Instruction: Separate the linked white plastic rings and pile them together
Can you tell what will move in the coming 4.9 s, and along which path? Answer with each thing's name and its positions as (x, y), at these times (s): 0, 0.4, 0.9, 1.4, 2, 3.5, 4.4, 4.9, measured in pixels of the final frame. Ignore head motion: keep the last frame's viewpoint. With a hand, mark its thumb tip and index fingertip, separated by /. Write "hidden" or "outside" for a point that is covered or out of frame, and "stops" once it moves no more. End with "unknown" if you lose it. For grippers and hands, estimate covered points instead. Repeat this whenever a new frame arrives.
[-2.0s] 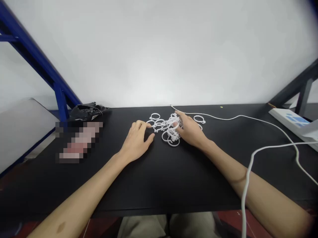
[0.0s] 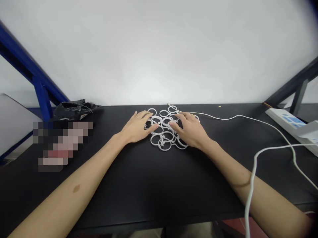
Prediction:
tangle of white plastic rings: (168, 128) (168, 130) (167, 131) (169, 132) (177, 135) stops
white plastic ring: hidden hidden hidden hidden (138, 129) (158, 130) (159, 133) (121, 120)
left hand: (158, 125)/(154, 114) (160, 127)/(158, 115) (163, 134)/(161, 120) (165, 140)/(164, 121) (125, 116)/(133, 120) (162, 135)/(163, 127) (163, 138)/(164, 127) (125, 124)/(124, 117)
right hand: (170, 123)/(175, 115) (165, 122)/(169, 110) (170, 124)/(173, 114) (170, 123)/(172, 114) (187, 113)/(184, 114) (170, 132)/(166, 129) (169, 131)/(165, 131) (169, 131)/(166, 124)

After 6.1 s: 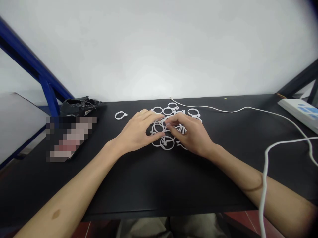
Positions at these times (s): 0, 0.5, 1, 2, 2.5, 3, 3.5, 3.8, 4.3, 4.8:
white plastic ring: (158, 125) (141, 112) (132, 113) (114, 117) stops
white plastic ring: (145, 113) (145, 113) (145, 113) (158, 120) (159, 123) (137, 110) (112, 116) stops
left hand: (163, 133)/(165, 118) (144, 115)/(146, 106) (133, 114)/(135, 105) (163, 127)/(163, 127) (164, 129)/(167, 117) (141, 113)/(141, 105) (135, 116)/(141, 109) (149, 125)/(152, 122) (153, 125)/(151, 123) (152, 123)/(152, 125)
right hand: (170, 126)/(167, 124) (167, 128)/(165, 115) (168, 128)/(165, 124) (170, 123)/(164, 121) (171, 124)/(166, 123) (168, 125)/(165, 112) (169, 125)/(166, 121) (168, 127)/(166, 122) (168, 127)/(166, 125) (168, 127)/(166, 120)

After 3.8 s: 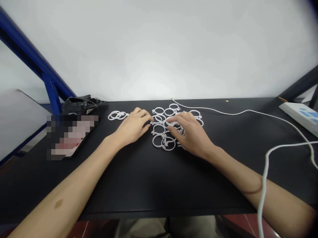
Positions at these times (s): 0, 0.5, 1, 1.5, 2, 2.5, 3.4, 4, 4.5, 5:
white plastic ring: (157, 120) (151, 121) (156, 120) (161, 126) (160, 127) (120, 114) (113, 119) (113, 119) (113, 119) hidden
white plastic ring: (158, 141) (158, 141) (158, 141) (158, 140) (159, 140) (159, 140) (161, 131) (160, 129) (160, 126) (124, 116)
left hand: (150, 125)/(153, 122) (154, 126)/(151, 123) (153, 123)/(153, 125) (166, 130)/(162, 131) (164, 131)/(163, 126) (124, 114)/(119, 108) (164, 136)/(164, 126) (166, 138)/(161, 124) (166, 133)/(165, 122) (128, 114)/(126, 104)
right hand: (169, 127)/(167, 123) (169, 128)/(167, 125) (168, 128)/(166, 121) (170, 126)/(166, 125) (168, 127)/(164, 123) (163, 144)/(163, 138) (168, 131)/(166, 132) (166, 132)/(166, 127) (166, 130)/(168, 125) (163, 144)/(164, 135)

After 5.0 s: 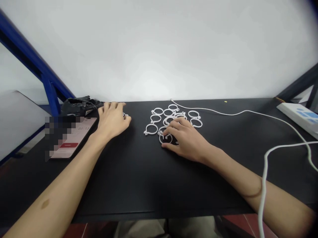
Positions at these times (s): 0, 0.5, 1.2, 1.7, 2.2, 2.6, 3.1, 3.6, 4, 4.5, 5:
tangle of white plastic rings: (175, 118) (175, 118) (175, 118) (177, 127) (175, 125) (177, 117) stops
white plastic ring: (124, 117) (111, 123) (111, 123) (111, 123) (111, 123) (111, 123) (111, 123) hidden hidden hidden hidden
white plastic ring: (165, 133) (164, 134) (163, 126) (160, 129) (167, 125) (165, 127) (163, 128) (128, 113) (122, 116) (119, 125) (119, 125)
white plastic ring: hidden hidden hidden hidden (160, 136) (160, 136) (160, 136) (160, 136) (163, 134) (161, 127) (163, 126)
left hand: (128, 115)/(126, 106) (155, 132)/(164, 128) (159, 130)/(162, 120) (157, 131)/(165, 125) (168, 137)/(166, 117) (165, 134)/(167, 120) (165, 136)/(168, 119) (133, 114)/(131, 107) (123, 116)/(122, 110) (117, 109)/(121, 107) (134, 110)/(139, 109)
right hand: (163, 145)/(164, 136) (164, 138)/(165, 136) (166, 129)/(169, 128) (177, 116)/(180, 119) (172, 120)/(175, 124) (169, 125)/(174, 121) (171, 128)/(166, 126) (167, 137)/(161, 129) (167, 137)/(165, 138) (169, 129)/(163, 124) (171, 128)/(165, 126)

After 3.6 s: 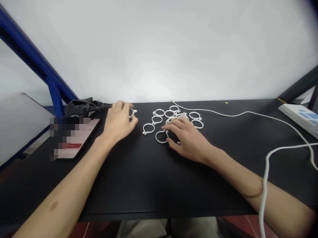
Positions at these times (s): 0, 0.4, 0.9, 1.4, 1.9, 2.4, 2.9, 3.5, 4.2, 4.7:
white plastic ring: (130, 114) (124, 117) (121, 126) (121, 126) (121, 126) hidden hidden hidden hidden hidden
white plastic ring: (161, 137) (164, 135) (162, 128) (164, 127) (161, 131) (127, 118) (112, 126) stops
white plastic ring: (149, 128) (149, 128) (149, 128) (149, 128) (149, 128) (149, 128) (156, 128) (159, 132) (128, 119) (129, 125)
white plastic ring: (157, 120) (157, 120) (157, 120) (157, 120) (157, 120) (157, 120) (157, 120) (157, 120) (156, 118) (157, 130)
left hand: (134, 115)/(133, 108) (124, 117)/(123, 111) (119, 110)/(123, 108) (136, 111)/(140, 110) (165, 135)/(167, 125) (132, 118)/(131, 112) (157, 133)/(156, 133) (164, 138)/(166, 127) (129, 120)/(128, 114) (158, 132)/(159, 133)
right hand: (168, 138)/(162, 129) (168, 137)/(166, 138) (170, 130)/(164, 125) (172, 128)/(166, 126) (169, 131)/(164, 129) (168, 133)/(164, 127) (166, 135)/(163, 128) (169, 133)/(167, 132) (159, 123)/(154, 118) (163, 134)/(158, 136)

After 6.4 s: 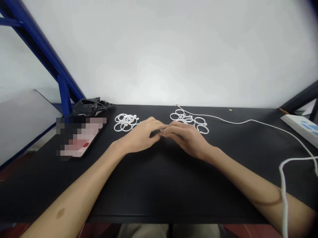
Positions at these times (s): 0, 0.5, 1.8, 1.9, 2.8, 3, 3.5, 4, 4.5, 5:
tangle of white plastic rings: (186, 120) (186, 120) (185, 128) (184, 126) (178, 130) (176, 130) (175, 129) (180, 130) stops
white plastic ring: (163, 131) (167, 130) (138, 117) (134, 120) hidden hidden hidden hidden hidden hidden
white plastic ring: hidden hidden hidden hidden (168, 127) (169, 127) (167, 125) (165, 122) (168, 124) (148, 119)
left hand: (161, 133)/(171, 132) (168, 137)/(166, 138) (141, 120)/(139, 121) (138, 121)/(135, 123) (166, 132)/(164, 133) (167, 133)/(163, 134) (167, 131)/(162, 133) (167, 131)/(163, 133) (172, 133)/(170, 134) (151, 125)/(147, 125)
right hand: (168, 135)/(160, 136) (175, 133)/(171, 127) (186, 121)/(184, 119) (182, 126)/(184, 122) (177, 130)/(175, 127) (181, 127)/(179, 128) (180, 127)/(179, 130) (178, 128)/(176, 118) (179, 128)/(173, 125) (175, 131)/(172, 119)

